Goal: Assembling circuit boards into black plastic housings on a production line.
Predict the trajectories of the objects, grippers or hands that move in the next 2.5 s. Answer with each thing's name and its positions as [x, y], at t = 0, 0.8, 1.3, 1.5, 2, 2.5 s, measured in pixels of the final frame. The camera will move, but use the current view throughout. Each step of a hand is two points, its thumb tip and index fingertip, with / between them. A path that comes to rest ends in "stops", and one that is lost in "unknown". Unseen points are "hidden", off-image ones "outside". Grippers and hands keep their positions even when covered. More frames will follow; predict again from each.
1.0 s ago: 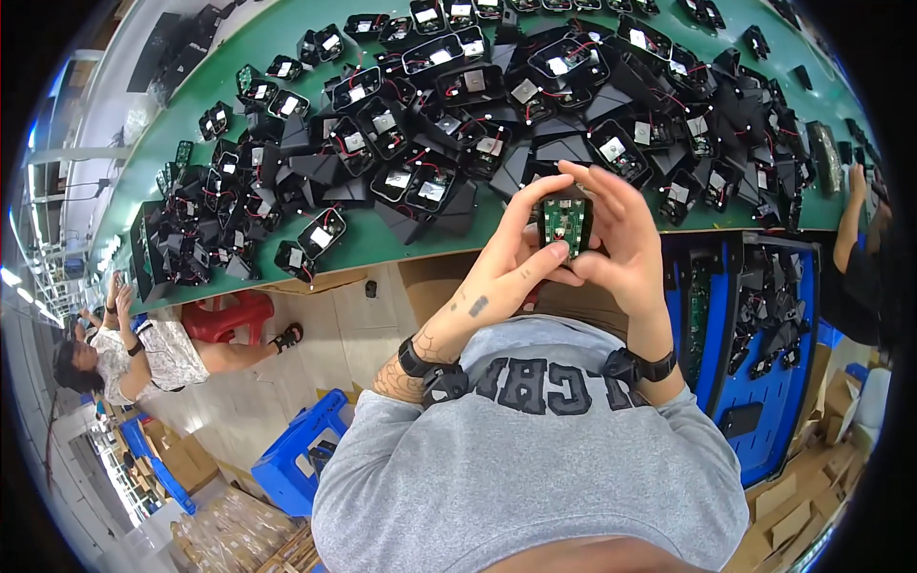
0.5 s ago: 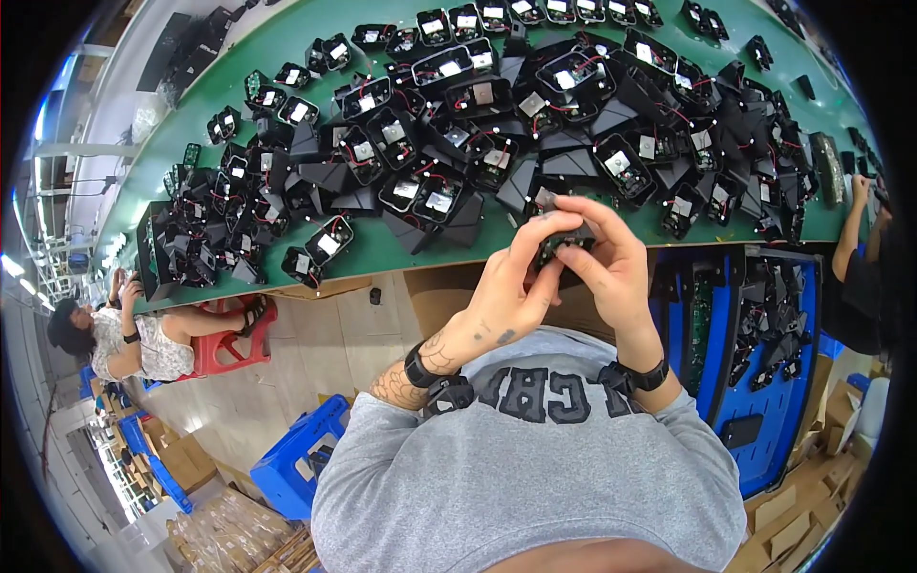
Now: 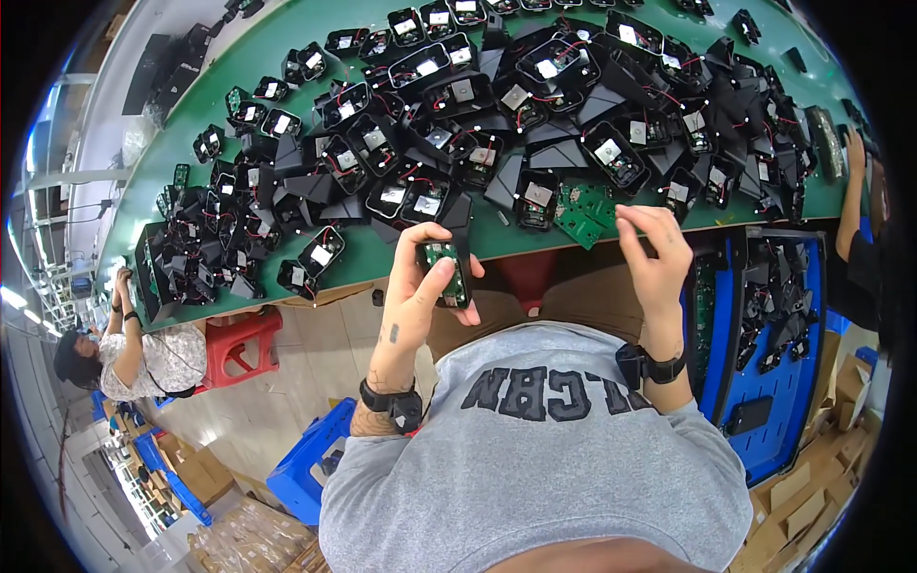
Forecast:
black plastic housing with green circuit board: [444, 269] [426, 253] [211, 128] [208, 145] [202, 147] [210, 142]
left hand: [447, 262]/[444, 233] [431, 247]/[420, 208] [217, 133]/[208, 130] [208, 148]/[204, 152] [206, 149]/[199, 150] [229, 151]/[205, 138]
right hand: [627, 222]/[626, 207] [608, 213]/[613, 198] [623, 220]/[624, 206] [619, 221]/[620, 205] [625, 226]/[628, 202] [632, 228]/[632, 204]

